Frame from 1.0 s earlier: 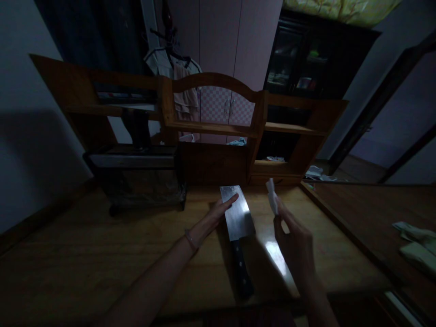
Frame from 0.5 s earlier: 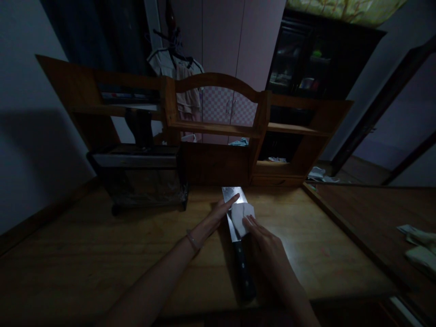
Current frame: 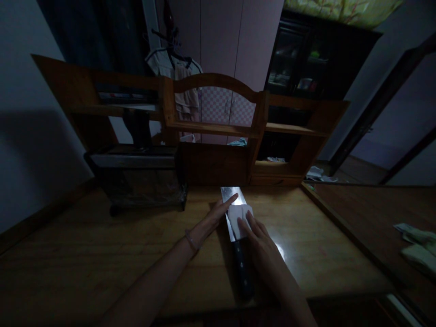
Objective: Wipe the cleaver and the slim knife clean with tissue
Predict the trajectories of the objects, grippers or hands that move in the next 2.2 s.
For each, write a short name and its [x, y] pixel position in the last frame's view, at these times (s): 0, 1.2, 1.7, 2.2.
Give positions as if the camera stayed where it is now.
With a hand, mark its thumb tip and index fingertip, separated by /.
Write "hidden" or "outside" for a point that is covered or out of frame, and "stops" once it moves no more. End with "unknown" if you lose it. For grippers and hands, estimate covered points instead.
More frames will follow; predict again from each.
white tissue: [239, 219] [254, 232] [268, 235] [270, 232]
right hand: [258, 242]/[241, 218] [261, 242]/[257, 224] [276, 245]/[270, 233] [278, 243]/[269, 236]

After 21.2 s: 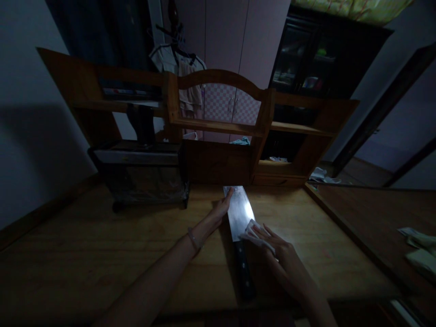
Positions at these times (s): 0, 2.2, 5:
white tissue: [256, 235] [246, 215] [252, 227]
left hand: [232, 190]/[241, 196] [233, 189]/[241, 197] [242, 203]/[241, 201]
right hand: [264, 248]/[249, 231] [248, 225]/[241, 211] [258, 238]/[249, 220]

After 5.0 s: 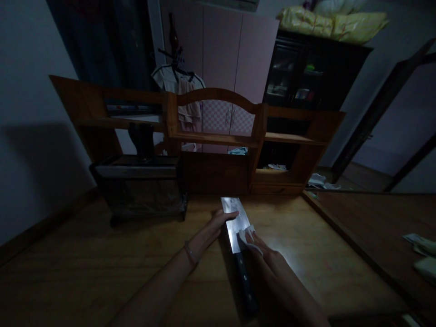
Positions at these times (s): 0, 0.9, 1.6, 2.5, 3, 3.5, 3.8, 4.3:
white tissue: [249, 239] [248, 232] [235, 238] [255, 250] [247, 249] [237, 235] [241, 241] [253, 248]
right hand: [255, 250]/[245, 232] [249, 246]/[243, 227] [239, 253]/[230, 235] [263, 258]/[249, 246] [253, 258]/[241, 243] [242, 249]/[231, 232] [247, 253]/[235, 237] [260, 257]/[247, 243]

